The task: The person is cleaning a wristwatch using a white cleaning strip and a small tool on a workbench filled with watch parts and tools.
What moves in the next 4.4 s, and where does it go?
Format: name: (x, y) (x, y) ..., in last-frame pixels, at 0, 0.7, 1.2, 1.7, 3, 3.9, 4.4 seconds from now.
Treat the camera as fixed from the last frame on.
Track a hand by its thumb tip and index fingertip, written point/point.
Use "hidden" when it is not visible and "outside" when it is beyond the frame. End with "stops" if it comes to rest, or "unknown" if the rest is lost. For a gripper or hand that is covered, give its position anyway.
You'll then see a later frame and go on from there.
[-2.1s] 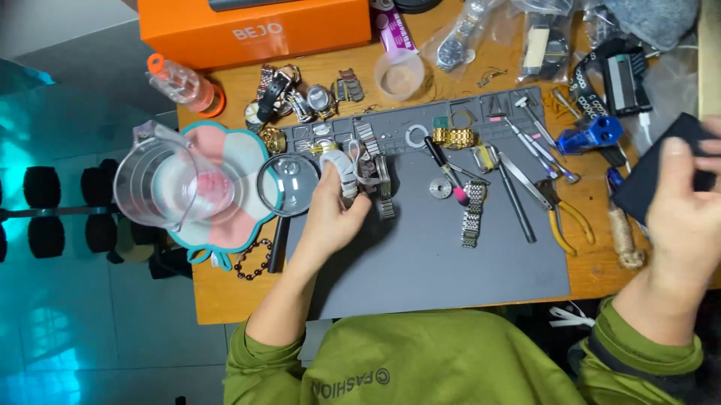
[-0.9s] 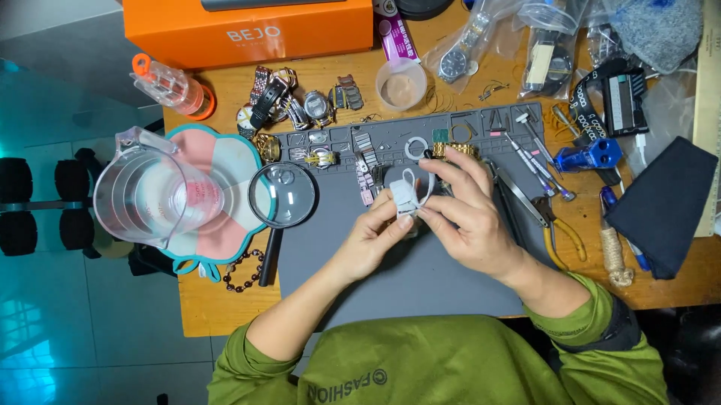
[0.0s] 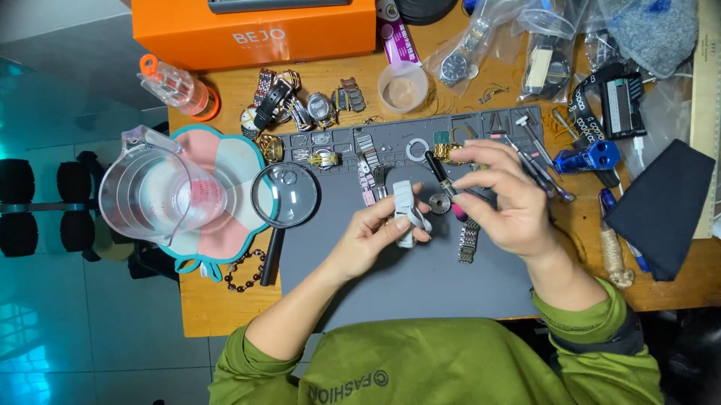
white wristwatch: (406, 211) (407, 220) (408, 237) (409, 245) (349, 181) (409, 219) (385, 191)
white shoelace cleaning strip: (409, 206) (413, 213) (410, 224) (415, 228) (373, 185) (411, 222) (410, 205)
left hand: (406, 220)/(417, 188) (404, 218)/(429, 198) (393, 219)/(421, 214) (397, 213)/(419, 224) (340, 176)/(369, 162) (402, 244)/(408, 183) (390, 206)/(381, 169)
right hand: (458, 196)/(455, 189) (417, 212)/(420, 210) (418, 223)/(418, 217) (418, 216)/(413, 207) (529, 194)/(502, 189) (405, 234)/(408, 217) (446, 235)/(441, 245)

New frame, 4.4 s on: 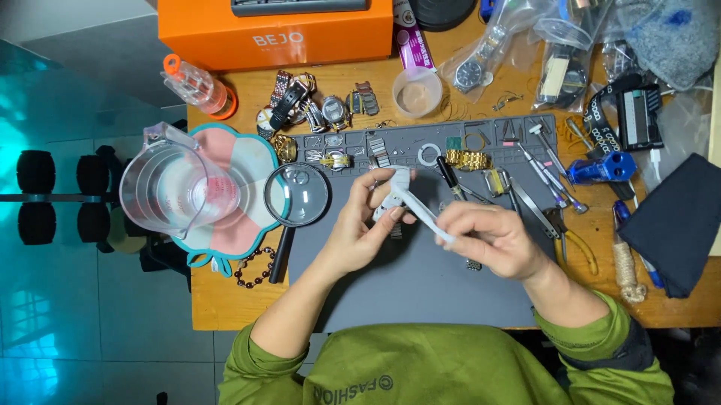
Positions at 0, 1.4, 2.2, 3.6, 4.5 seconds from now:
white wristwatch: (393, 195) (424, 235) (387, 196) (487, 206) (438, 223)
white shoelace cleaning strip: (418, 209) (425, 228) (413, 241) (455, 212) (438, 223)
left hand: (397, 209)/(391, 173) (426, 253)/(439, 241) (398, 216)/(409, 186) (410, 243)/(415, 244) (420, 235)/(417, 216)
right hand: (453, 240)/(447, 250) (435, 235)/(426, 234) (450, 289)/(451, 302) (491, 199)/(485, 178) (454, 212)/(428, 191)

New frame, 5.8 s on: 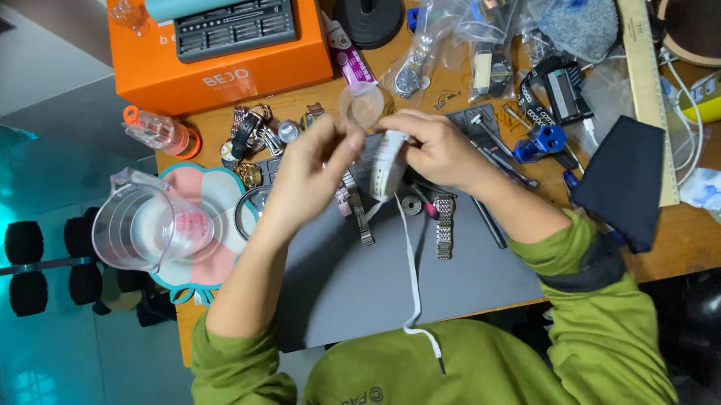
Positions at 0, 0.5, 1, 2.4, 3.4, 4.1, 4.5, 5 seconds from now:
white wristwatch: (388, 165) (411, 147) (401, 132) (397, 145) (333, 107) (369, 123) (409, 141) (394, 137)
white shoelace cleaning strip: (408, 242) (418, 220) (383, 206) (378, 200) (355, 136) (518, 130) (420, 131) (403, 138)
left hand: (368, 148)/(372, 154) (396, 164)/(394, 163) (390, 290)/(371, 288) (373, 347)/(367, 336) (321, 97)/(333, 72) (369, 145)/(384, 86) (411, 177)/(432, 142) (399, 169)/(416, 151)
right hand: (397, 138)/(379, 126) (408, 124)/(394, 110) (434, 115)/(406, 93) (428, 121)/(392, 103) (379, 175)/(378, 115) (672, 49)/(690, 7) (445, 159)/(424, 145) (519, 87)/(517, 70)

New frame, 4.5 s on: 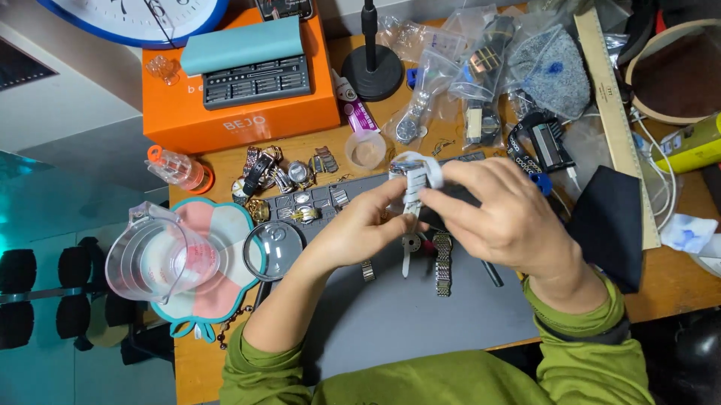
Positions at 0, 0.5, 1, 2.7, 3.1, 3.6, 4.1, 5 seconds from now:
white wristwatch: (411, 183) (397, 180) (404, 185) (345, 138) (400, 158) (402, 160) (405, 174) (361, 148)
white shoelace cleaning strip: (421, 175) (405, 181) (413, 182) (437, 198) (411, 181) (403, 181) (410, 191) (511, 241)
left hand: (413, 216)/(432, 185) (402, 208)/(417, 192) (407, 223)/(421, 195) (337, 142)/(348, 115) (405, 194)/(409, 157) (399, 203)/(393, 155) (400, 194)/(412, 171) (371, 159)/(376, 132)
right hand: (444, 201)/(426, 189) (506, 143)/(504, 130) (419, 208)/(404, 202) unknown

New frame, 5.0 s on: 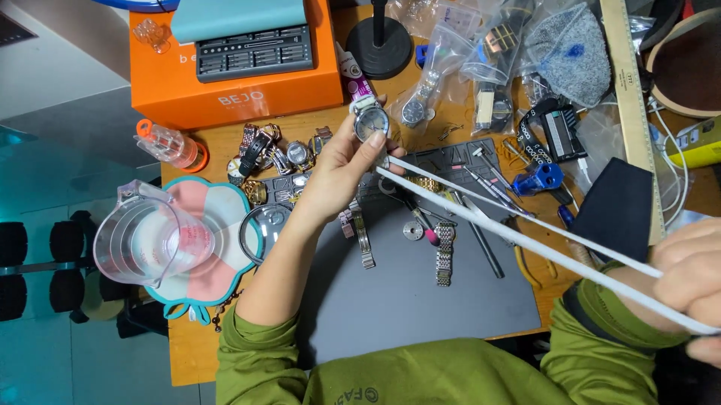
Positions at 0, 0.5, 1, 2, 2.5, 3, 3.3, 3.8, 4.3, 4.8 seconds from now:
white wristwatch: (371, 126) (330, 115) (384, 141) (397, 161) (400, 162) (319, 107) (263, 92) (391, 166) (400, 173) (359, 143)
white shoelace cleaning strip: (524, 231) (533, 220) (547, 205) (477, 177) (445, 217) (535, 247) (507, 203) (411, 247) (423, 187) (432, 230)
left hand: (381, 138)/(387, 109) (336, 119)/(338, 85) (359, 124)/(392, 112) (397, 144)/(408, 148) (419, 187)/(428, 139) (345, 123)/(334, 99) (275, 93)/(284, 69) (373, 154)/(402, 128) (414, 176)/(425, 194) (351, 130)/(376, 124)

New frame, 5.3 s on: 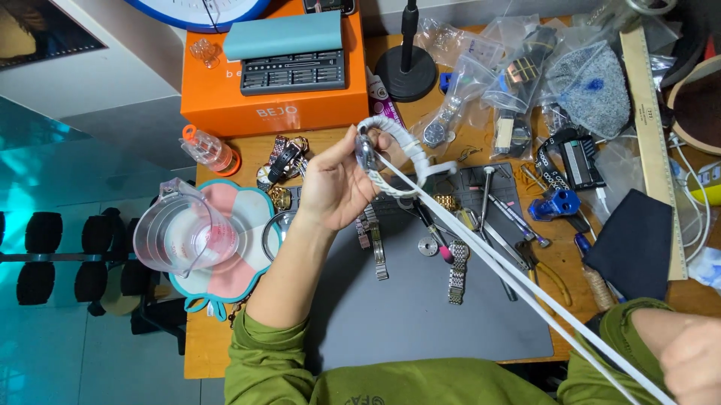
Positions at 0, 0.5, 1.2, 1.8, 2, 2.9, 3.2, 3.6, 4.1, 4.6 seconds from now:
white wristwatch: (389, 156) (355, 159) (423, 200) (416, 248) (390, 246) (389, 236) (392, 234) (397, 230) (394, 235) (389, 233)
white shoelace cleaning strip: (501, 268) (472, 293) (423, 265) (420, 282) (407, 282) (400, 265) (402, 264) (400, 262) stops
left hand: (352, 131)/(372, 136) (333, 112)/(367, 136) (403, 149)/(423, 164) (411, 234)/(412, 219) (391, 223)/(389, 227) (385, 220)/(391, 220) (386, 219)/(391, 217) (391, 221)/(395, 217) (389, 219)/(393, 218) (383, 219)/(388, 216)
right hand: (667, 395)/(696, 394) (601, 365)/(559, 353) (438, 204)/(432, 202) (420, 220)/(412, 225) (424, 228)/(427, 220) (402, 211)/(401, 213) (401, 211)/(402, 212) (403, 209)/(399, 209) (400, 220)/(402, 222) (394, 236)/(401, 234)

